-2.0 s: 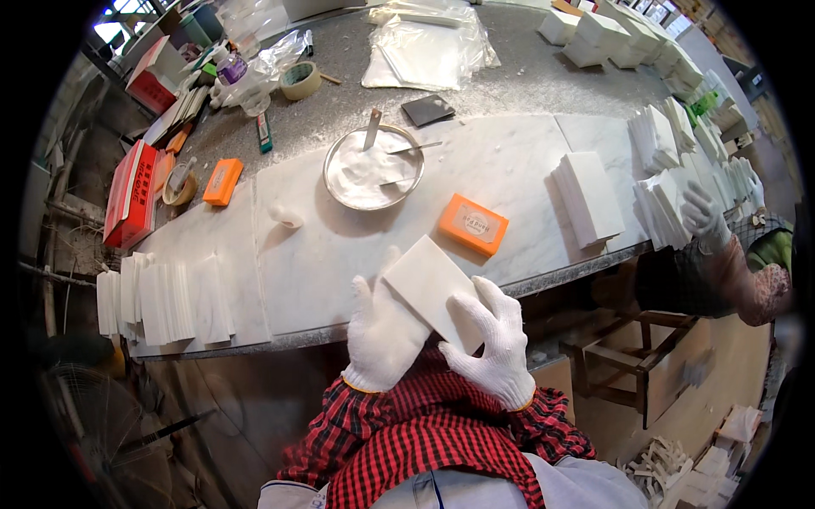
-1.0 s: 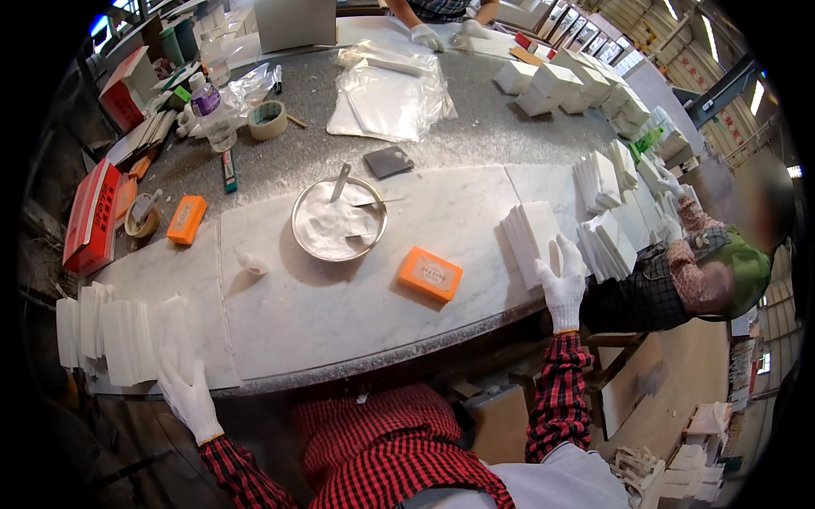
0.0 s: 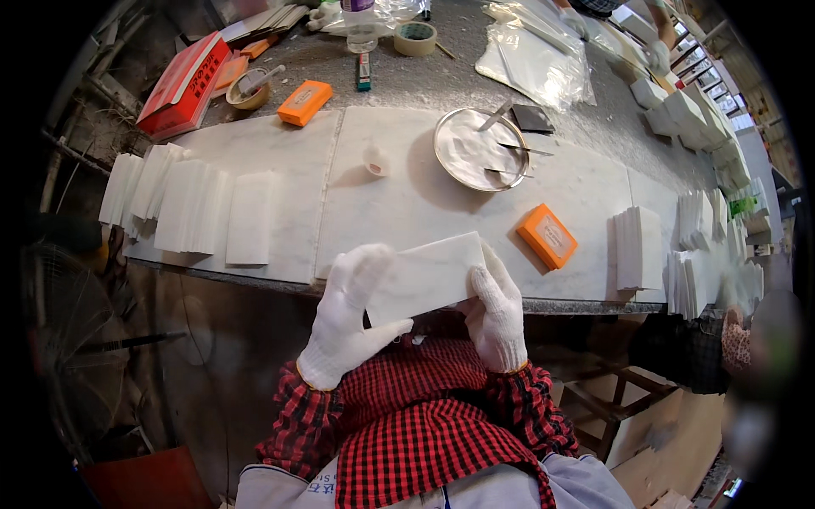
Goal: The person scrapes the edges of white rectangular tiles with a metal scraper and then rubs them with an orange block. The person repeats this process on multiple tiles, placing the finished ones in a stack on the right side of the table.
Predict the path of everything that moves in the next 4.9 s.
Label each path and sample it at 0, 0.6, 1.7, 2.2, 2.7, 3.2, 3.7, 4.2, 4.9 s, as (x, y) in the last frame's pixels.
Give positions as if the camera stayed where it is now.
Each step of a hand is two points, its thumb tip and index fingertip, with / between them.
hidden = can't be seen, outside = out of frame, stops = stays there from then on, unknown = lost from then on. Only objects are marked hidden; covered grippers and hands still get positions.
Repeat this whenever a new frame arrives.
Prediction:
white marble tile: (423, 277) (431, 269) (432, 254) (443, 248) (433, 251) stops
metal scraper blade: (504, 172) (504, 172) (504, 172) (504, 172) (504, 172) (504, 172) (498, 162) (492, 173) (487, 213)
orange block with label: (546, 237) (546, 237) (546, 237) (546, 237) (561, 222) (581, 233) stops
left hand: (396, 327)/(381, 246) (348, 240)/(393, 236) (398, 270)/(401, 230) (400, 260)/(399, 235) (401, 257)/(400, 228) (401, 267)/(398, 229) (402, 268)/(373, 215) (410, 298)/(393, 225) (406, 289)/(396, 220)
right hand: (479, 266)/(468, 239) (495, 262)/(481, 258) (512, 278)/(516, 253) (387, 296)/(403, 233) (539, 246)/(558, 219) (513, 185)/(517, 153) (528, 179)/(526, 166) (519, 183)/(510, 174) (517, 219)/(504, 213)

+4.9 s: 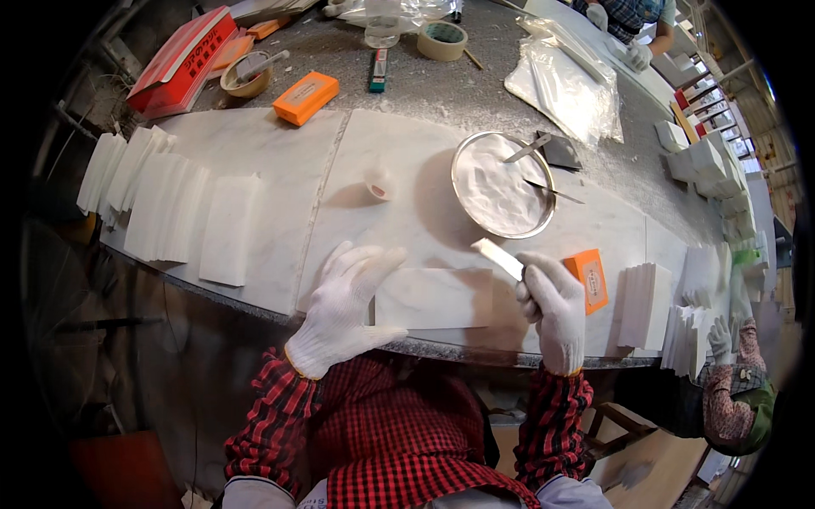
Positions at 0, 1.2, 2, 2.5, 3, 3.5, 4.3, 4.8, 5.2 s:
metal scraper blade: (500, 258) (548, 202) (460, 289) (463, 296) (444, 283) (457, 298) (452, 289) (486, 284) (480, 284)
small translucent glue bottle: (378, 185) (378, 185) (378, 185) (378, 185) (378, 185) (376, 179) (362, 314) (386, 315) (389, 315)
left hand: (397, 331)/(396, 255) (398, 328)/(403, 257) (400, 323)/(401, 249) (399, 323)/(396, 249) (365, 214)/(340, 146) (378, 194)/(377, 164) (361, 323)/(357, 301) (384, 327)/(377, 310) (386, 324)/(379, 316)
right hand: (532, 270)/(517, 259) (570, 232)/(565, 205) (482, 316)/(481, 293) (494, 330)/(483, 304) (473, 314)/(466, 290) (486, 326)/(480, 302) (484, 314)/(473, 295) (498, 314)/(502, 291) (493, 313)/(499, 290)

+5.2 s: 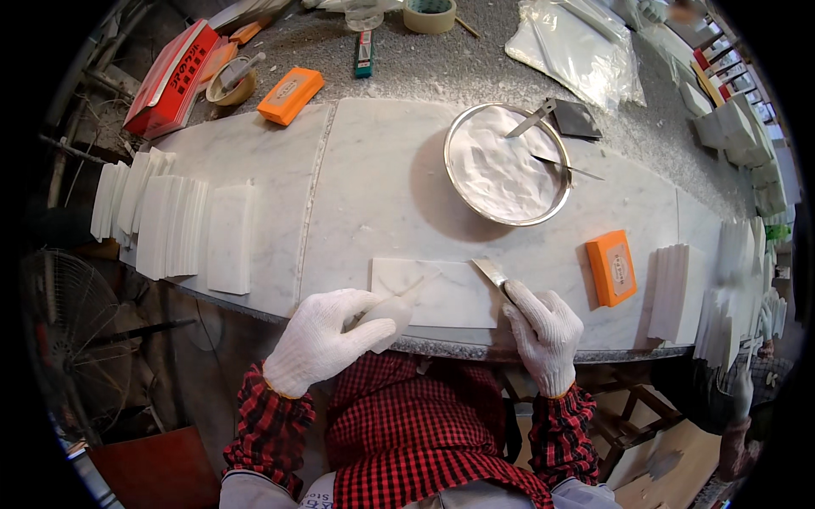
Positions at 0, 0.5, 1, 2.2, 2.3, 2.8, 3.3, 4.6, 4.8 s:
white marble tile: (434, 293) (434, 293) (434, 293) (434, 293) (434, 293) (438, 300) (490, 255) (438, 311) (431, 306)
metal scraper blade: (492, 275) (492, 273) (492, 273) (509, 264) (531, 246) (516, 212) (564, 203) (548, 305) (498, 305)
small translucent glue bottle: (388, 317) (388, 316) (387, 316) (381, 179) stops
left hand: (387, 326)/(384, 315) (387, 322)/(383, 316) (384, 319)/(382, 313) (376, 206)/(353, 152) (378, 268)/(343, 190) (403, 338)/(394, 260) (450, 305)/(427, 197) (405, 353)/(397, 281) (404, 349)/(395, 294)
right hand: (507, 306)/(512, 282) (508, 307)/(511, 281) (507, 307)/(513, 281) (522, 298)/(533, 272) (545, 283)/(557, 255) (533, 236)/(533, 207) (584, 234)/(588, 202) (555, 339)/(561, 311) (511, 340)/(519, 313)

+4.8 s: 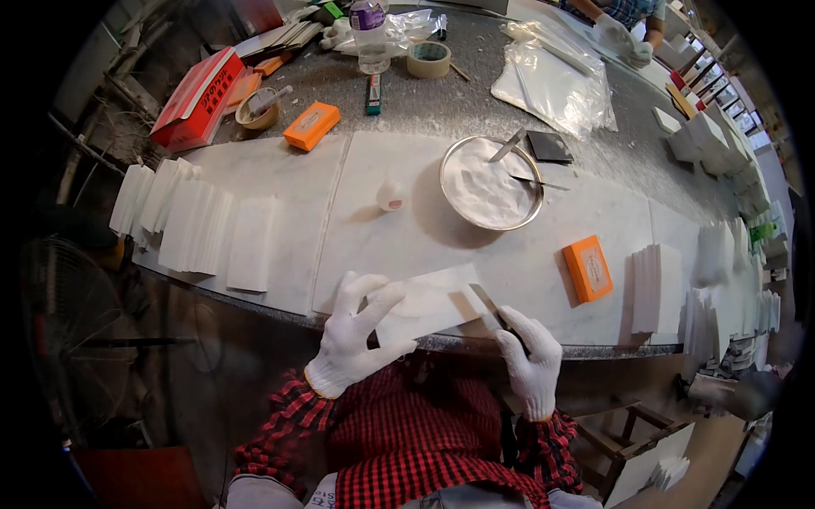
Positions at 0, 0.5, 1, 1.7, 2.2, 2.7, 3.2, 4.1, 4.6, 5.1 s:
metal scraper blade: (488, 303) (458, 302) (428, 347) (429, 281) (429, 280) (425, 284) (424, 295) (502, 300) (436, 316) (432, 281)
left hand: (405, 347)/(399, 291) (435, 348)/(381, 298) (416, 335)/(419, 335) (438, 352)/(390, 297) (437, 350)/(395, 304) (438, 350)/(399, 307) (437, 351)/(400, 307) (431, 331)/(426, 278) (335, 280)/(301, 248) (437, 359)/(394, 302)
right hand: (500, 334)/(506, 310) (469, 331)/(480, 305) (421, 382)/(426, 340) (449, 296)/(446, 277) (448, 298)/(440, 270) (451, 308)/(435, 273) (457, 319)/(430, 284) (508, 322)/(508, 294) (446, 350)/(447, 312) (450, 301)/(444, 276)

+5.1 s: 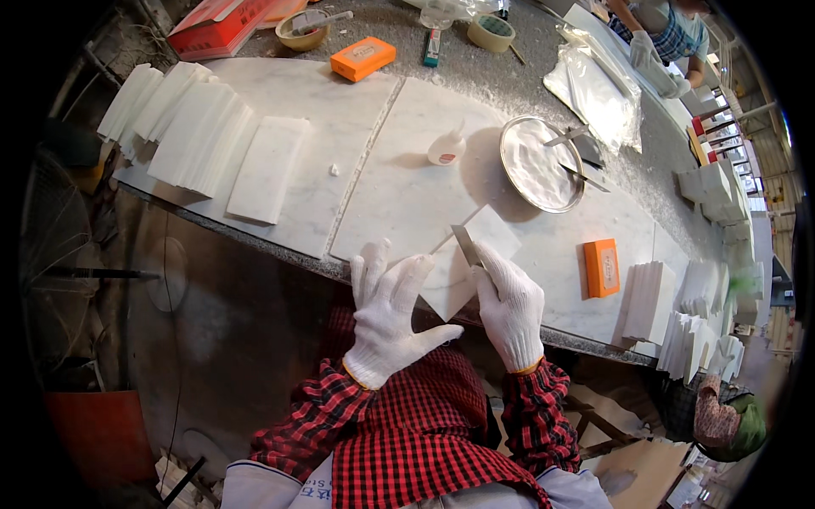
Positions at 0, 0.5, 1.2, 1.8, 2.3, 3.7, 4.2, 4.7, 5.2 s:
metal scraper blade: (466, 246) (456, 244) (459, 235) (442, 250) (509, 276) (539, 222) (537, 205) (525, 246) (475, 270)
right hand: (481, 270)/(481, 243) (469, 271)/(470, 245) (474, 263)/(472, 235) (461, 274)/(457, 243) (513, 303)/(515, 280) (561, 240)/(554, 229) (560, 218)/(552, 211) (546, 270)/(540, 256) (497, 290)/(494, 274)

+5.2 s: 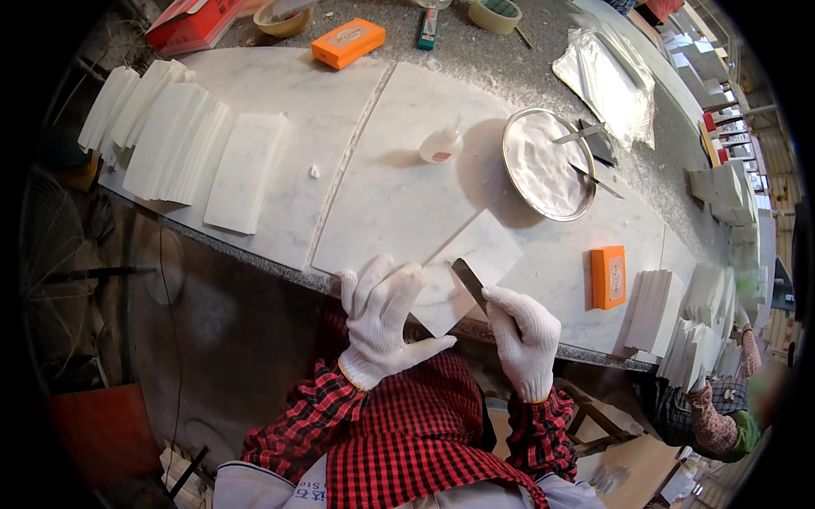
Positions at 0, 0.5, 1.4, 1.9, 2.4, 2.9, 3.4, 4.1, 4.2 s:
metal scraper blade: (470, 281) (471, 279) (458, 280) (461, 283) (503, 249) stops
small translucent glue bottle: (441, 145) (441, 145) (441, 145) (441, 145) (427, 145) (408, 336) (416, 324) stops
left hand: (450, 338)/(415, 272) (451, 338)/(416, 271) (449, 335)/(418, 271) (399, 238)/(354, 168) (433, 154)/(422, 129) (404, 336)/(409, 333) (406, 323)/(405, 338) stops
right hand: (494, 303)/(491, 286) (482, 315)/(488, 283) (477, 313)/(477, 285) (490, 314)/(482, 287) (506, 284)/(518, 258) stops

